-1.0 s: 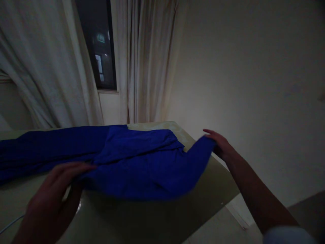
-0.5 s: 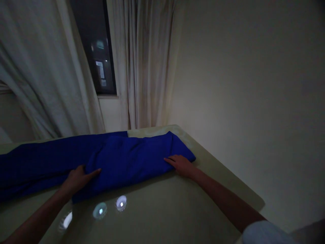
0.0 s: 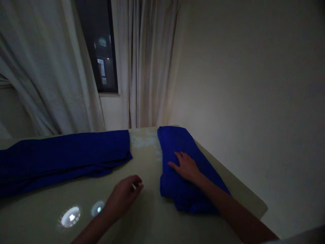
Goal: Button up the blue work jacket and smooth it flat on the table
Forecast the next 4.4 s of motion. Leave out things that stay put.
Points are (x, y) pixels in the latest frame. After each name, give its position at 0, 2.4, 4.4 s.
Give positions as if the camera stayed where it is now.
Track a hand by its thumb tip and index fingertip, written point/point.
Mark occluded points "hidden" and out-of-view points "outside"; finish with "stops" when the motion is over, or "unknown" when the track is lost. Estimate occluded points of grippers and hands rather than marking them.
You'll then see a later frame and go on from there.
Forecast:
plain blue folded work garment: (185, 169) (182, 132) (182, 132)
blue work jacket with reflective stripes: hidden (142, 218) (146, 164)
left hand: (141, 185)/(142, 184) (103, 185)/(99, 180) unknown
right hand: (172, 162)/(175, 151) (181, 183)/(186, 170) (185, 131)/(188, 126)

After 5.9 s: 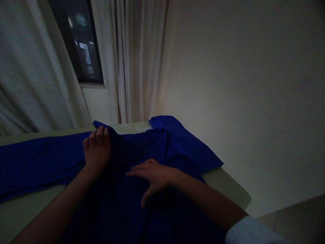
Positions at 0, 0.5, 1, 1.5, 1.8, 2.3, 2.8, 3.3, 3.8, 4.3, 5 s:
blue work jacket with reflective stripes: (140, 190) (144, 184) (135, 187) (136, 180) (137, 178) (138, 180) (138, 182) (136, 183) (139, 196) (131, 219) (125, 222)
left hand: (106, 140)/(108, 130) (122, 139)/(124, 143) (84, 133)/(83, 130) (117, 128)/(118, 121) (124, 144)/(129, 138) (129, 145)/(131, 139) (130, 146)/(133, 140) (135, 146)/(134, 140) (135, 153)/(135, 148) (145, 198)/(137, 178) outside
right hand: (139, 198)/(127, 172) (141, 204)/(137, 203) (186, 127)/(186, 123) (149, 124)/(147, 124) (129, 143)/(134, 141) (143, 136)/(143, 141) (135, 140)/(137, 138) (138, 163)/(138, 163) outside outside outside

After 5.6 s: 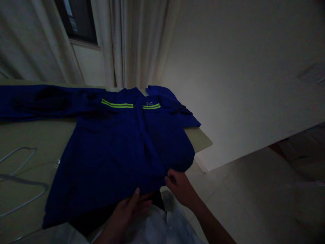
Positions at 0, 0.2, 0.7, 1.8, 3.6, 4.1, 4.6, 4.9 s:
left hand: (139, 190)/(148, 197) (144, 205)/(146, 207) (141, 155)/(147, 145) (153, 191)/(154, 192) (151, 189)/(149, 193) unknown
right hand: (166, 178)/(169, 183) (157, 168)/(151, 161) (145, 163)/(146, 158) (153, 187)/(154, 185) (141, 126)/(141, 126) (137, 100)/(137, 100) (156, 168)/(161, 160) (152, 187)/(149, 182)

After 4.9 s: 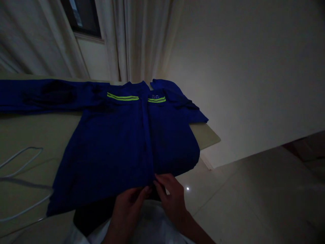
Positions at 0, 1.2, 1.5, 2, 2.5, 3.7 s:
blue work jacket with reflective stripes: (135, 139) (135, 131) (135, 128) (135, 127) (136, 127) (133, 125)
right hand: (157, 182)/(153, 177) (151, 111)/(152, 111) (144, 94)/(145, 94) (141, 94)/(140, 94) (137, 96)/(137, 98) (141, 82)/(143, 79)

